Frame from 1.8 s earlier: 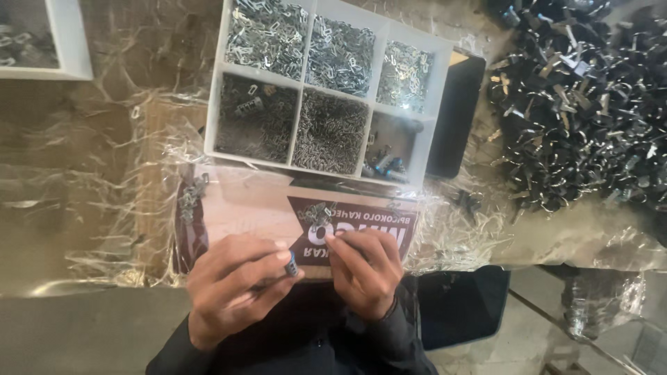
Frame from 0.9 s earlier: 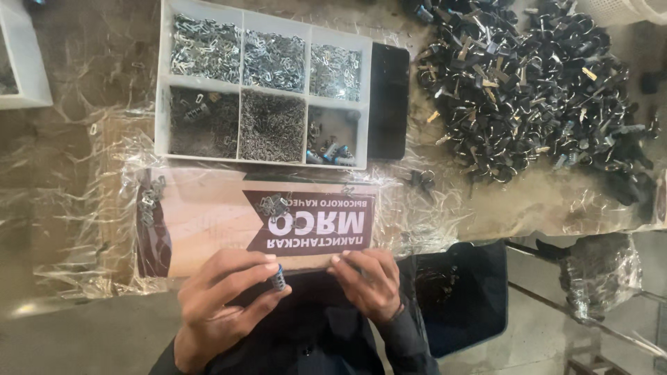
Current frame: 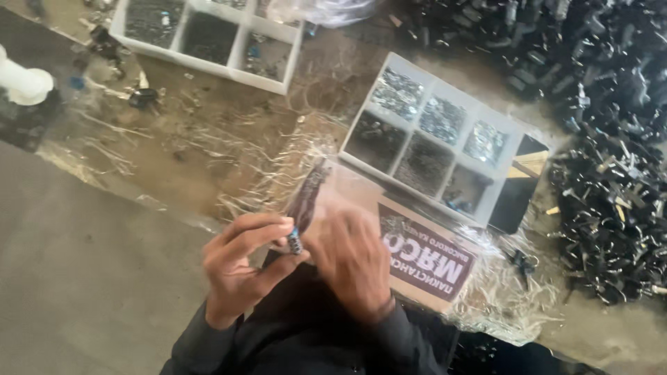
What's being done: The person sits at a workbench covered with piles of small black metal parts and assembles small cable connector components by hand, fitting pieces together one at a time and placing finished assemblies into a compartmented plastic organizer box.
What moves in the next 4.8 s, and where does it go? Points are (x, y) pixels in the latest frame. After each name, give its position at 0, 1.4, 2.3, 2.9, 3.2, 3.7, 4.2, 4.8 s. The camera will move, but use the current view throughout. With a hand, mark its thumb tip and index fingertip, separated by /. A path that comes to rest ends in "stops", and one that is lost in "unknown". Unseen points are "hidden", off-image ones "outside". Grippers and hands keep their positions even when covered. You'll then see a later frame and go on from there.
blue-capped metal lock cylinder: (295, 241) (415, 306) (417, 313) (460, 346) (464, 348) (460, 333) (473, 346) (473, 343)
left hand: (302, 252)/(287, 227) (408, 320)/(420, 289) (414, 328)/(422, 297) (453, 364)/(466, 330) (453, 359)/(470, 334) (452, 347)/(466, 317) (462, 359)/(478, 331) (464, 352)/(482, 330)
right hand: (307, 237)/(327, 202) (418, 304)/(425, 301) (428, 333)/(432, 325) (460, 343)/(479, 345) (465, 355)/(469, 345) (453, 328)/(481, 306) (471, 351)/(493, 356) (465, 341)/(464, 330)

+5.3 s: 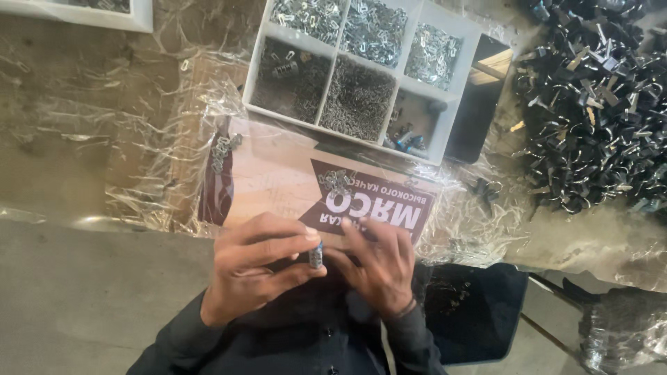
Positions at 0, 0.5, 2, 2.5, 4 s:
blue-capped metal lock cylinder: (316, 255) (345, 281) (349, 286) (345, 285) (335, 275)
left hand: (317, 269)/(313, 240) (341, 297)/(345, 267) (346, 298)/(345, 273) (344, 298)/(342, 268) (336, 288)/(333, 259)
right hand: (335, 247)/(349, 219) (358, 277)/(367, 270) (354, 289)/(359, 279) (364, 281)/(370, 280) (349, 279)/(353, 274)

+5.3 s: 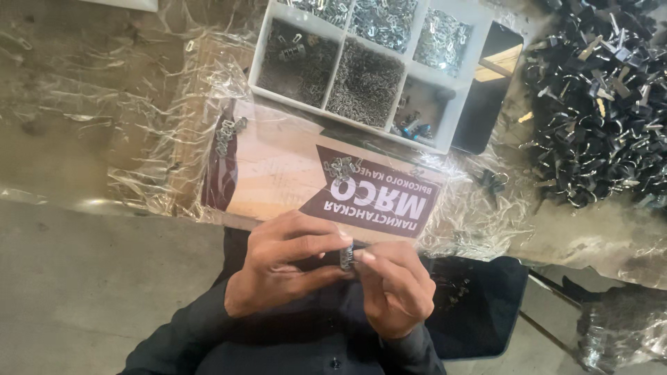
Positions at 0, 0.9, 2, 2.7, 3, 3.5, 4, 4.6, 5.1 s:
blue-capped metal lock cylinder: (347, 258) (305, 220) (330, 239) (349, 245) (372, 240) (397, 256) (362, 234) hidden hidden
black-headed key: (490, 184) (490, 184) (490, 184) (490, 184) (510, 202) (429, 246) (377, 231) hidden hidden
left hand: (342, 272)/(344, 239) (307, 236)/(298, 203) (332, 256)/(325, 219) (335, 250)/(348, 235) (365, 243)/(375, 227) (391, 260)/(400, 244) (352, 244)/(354, 226) (287, 217)/(234, 144) (346, 198)/(317, 137)
right hand: (358, 256)/(365, 256) (320, 224)/(346, 183) (339, 248)/(350, 239) (458, 207)/(474, 197) (509, 197)/(517, 188) (438, 249)/(446, 238) (377, 236)/(387, 217) (506, 81)/(514, 36) (590, 52)/(626, 36)

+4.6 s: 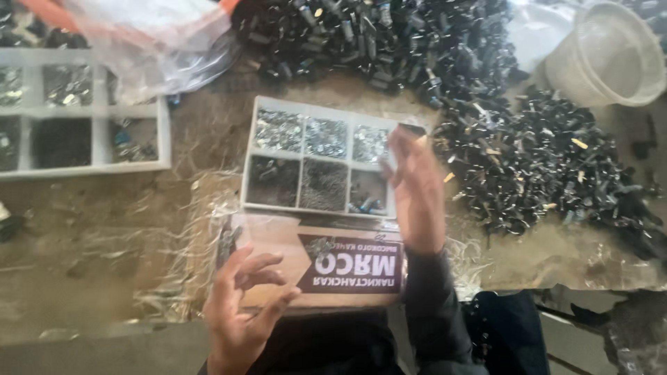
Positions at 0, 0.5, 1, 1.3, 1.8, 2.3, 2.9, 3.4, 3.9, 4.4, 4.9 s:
small bunch of black-headed keys: hidden hidden (425, 254) (406, 246) (465, 240) (453, 249) (512, 268) (460, 233) (457, 228) stops
blue-capped metal lock cylinder: hidden hidden hidden hidden hidden hidden hidden hidden hidden (486, 236) (427, 221)
left hand: (293, 292)/(248, 246) (334, 268)/(303, 228) (416, 278)/(416, 240) (424, 279)/(424, 251) (428, 328)/(440, 311) (438, 359)/(451, 349) (489, 300)/(499, 259) (366, 222)/(380, 204) (414, 196)/(413, 196) (489, 252)/(499, 242) (420, 235)/(428, 207)
right hand: (409, 169)/(407, 142) (470, 132)/(485, 120) (461, 251)/(456, 236) (444, 254)/(444, 242) (486, 243)/(495, 237) (474, 254)/(484, 249) (541, 273)/(548, 265) (477, 236)/(478, 226) (519, 266)/(519, 250) (488, 248)/(476, 223) (428, 236)/(420, 212)

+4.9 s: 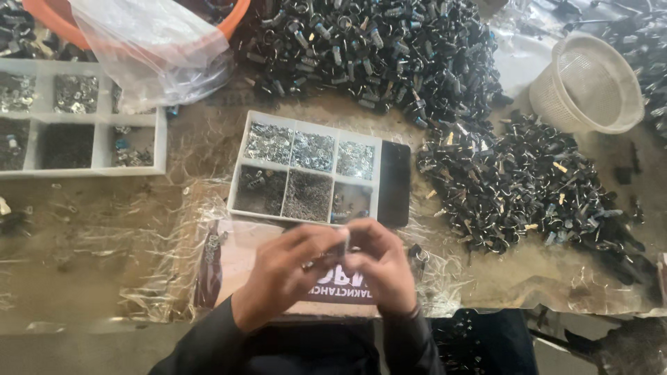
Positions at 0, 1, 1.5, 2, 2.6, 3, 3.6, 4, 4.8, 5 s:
blue-capped metal lock cylinder: (345, 244) (298, 155) (295, 162) (295, 162) (292, 164) (290, 163) (289, 168) (289, 167) (283, 157) (282, 160)
left hand: (337, 256)/(341, 231) (297, 171)/(291, 141) (294, 176)/(288, 147) (295, 177)/(291, 148) (292, 179)/(287, 149) (293, 180)/(283, 149) (290, 181)/(284, 152) (291, 180)/(286, 151) (286, 172)/(278, 142) (285, 172)/(275, 146)
right hand: (345, 258)/(343, 235) (312, 163)/(311, 163) (309, 166)/(308, 163) (310, 168)/(310, 164) (313, 170)/(308, 172) (307, 168)/(306, 169) (314, 170)/(310, 173) (311, 180)/(310, 178) (301, 163)/(300, 156) (302, 163)/(302, 162)

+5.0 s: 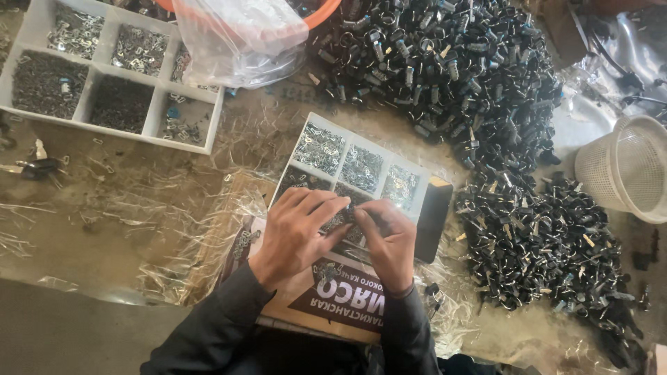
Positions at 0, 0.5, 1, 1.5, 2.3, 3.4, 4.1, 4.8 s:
right hand: (359, 213)/(358, 210) (354, 216)/(355, 210) (361, 207)/(364, 199) (354, 218)/(355, 207) (352, 223)/(353, 217) (354, 213)/(359, 205) (351, 225)/(350, 218) (358, 220)/(366, 210)

